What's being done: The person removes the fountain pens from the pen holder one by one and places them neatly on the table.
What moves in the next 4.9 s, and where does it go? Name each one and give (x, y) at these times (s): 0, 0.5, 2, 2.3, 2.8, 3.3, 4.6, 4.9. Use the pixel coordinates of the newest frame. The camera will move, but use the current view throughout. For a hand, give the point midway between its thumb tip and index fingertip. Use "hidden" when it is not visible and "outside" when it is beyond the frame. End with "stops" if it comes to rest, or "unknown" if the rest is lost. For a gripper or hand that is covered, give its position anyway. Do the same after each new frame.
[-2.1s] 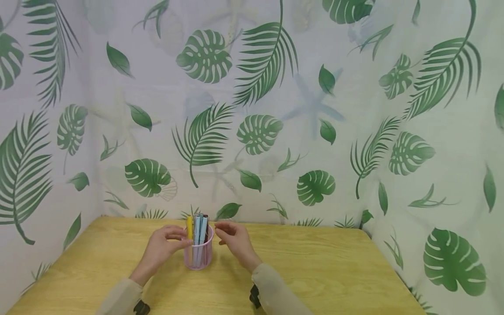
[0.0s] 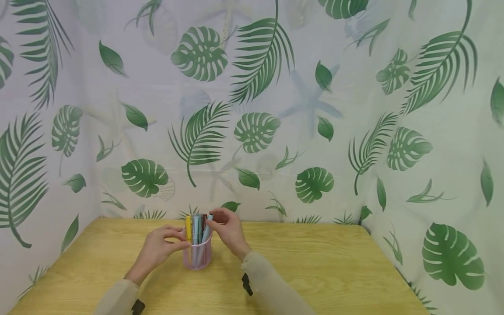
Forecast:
light blue fountain pen: (205, 237) (209, 230) (221, 217) (227, 220) (229, 235) (233, 243) (234, 262) (235, 263)
right hand: (219, 211) (223, 206) (240, 191) (243, 194) (241, 205) (242, 213) (242, 234) (242, 234)

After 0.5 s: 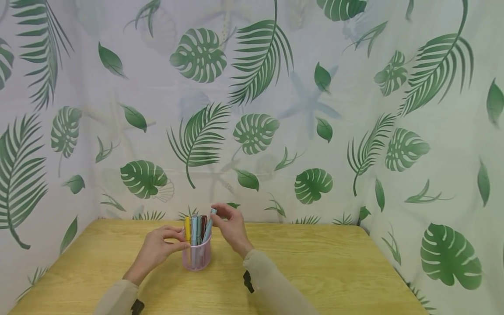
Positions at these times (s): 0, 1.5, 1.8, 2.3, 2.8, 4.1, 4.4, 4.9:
light blue fountain pen: (208, 231) (220, 218) (226, 221) (229, 235) (232, 244) (233, 263) stops
right hand: (222, 207) (239, 192) (243, 195) (240, 206) (241, 214) (241, 235) stops

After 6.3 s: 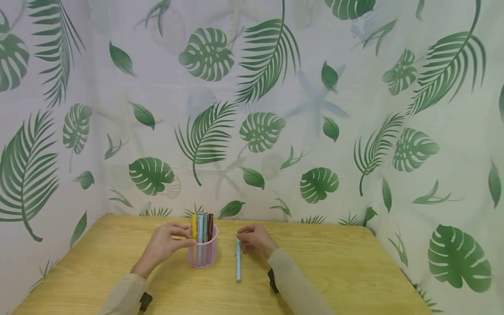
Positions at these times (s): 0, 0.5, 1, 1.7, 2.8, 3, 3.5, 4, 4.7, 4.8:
right hand: (247, 228) (242, 224) (234, 219) (229, 213) (223, 211) stops

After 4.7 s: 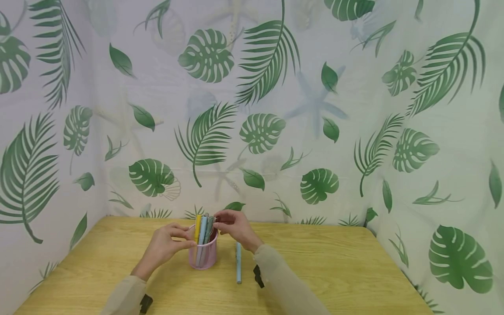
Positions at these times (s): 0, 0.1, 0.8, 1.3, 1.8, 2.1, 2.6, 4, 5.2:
dark red fountain pen: (212, 238) (212, 237) (217, 225) (221, 222) (230, 219) (235, 225) (242, 230) (255, 255) (254, 260)
right hand: (225, 215) (225, 214) (233, 201) (239, 198) (250, 195) (253, 199) (259, 204) (260, 226) (259, 234)

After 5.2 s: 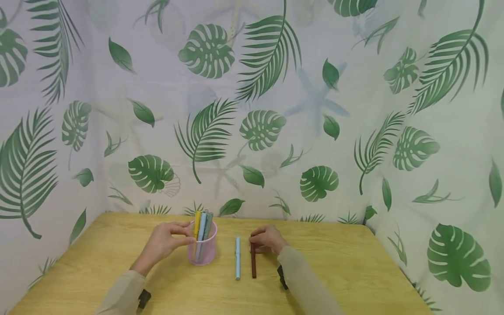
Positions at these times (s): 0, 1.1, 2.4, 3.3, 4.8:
right hand: (258, 231) (258, 234) (256, 227) (236, 222) (224, 211)

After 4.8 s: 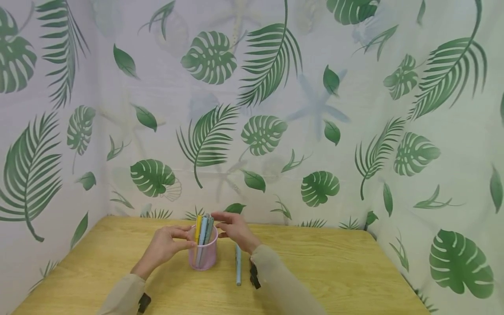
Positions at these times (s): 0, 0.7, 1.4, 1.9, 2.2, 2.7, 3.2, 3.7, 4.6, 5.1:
gray-green fountain pen: (207, 238) (209, 239) (214, 231) (217, 226) (222, 223) (229, 223) (235, 230) (242, 234) (256, 245) (260, 251)
right hand: (225, 214) (225, 217) (229, 209) (236, 202) (240, 200) (248, 198) (251, 204) (255, 207) (263, 217) (266, 222)

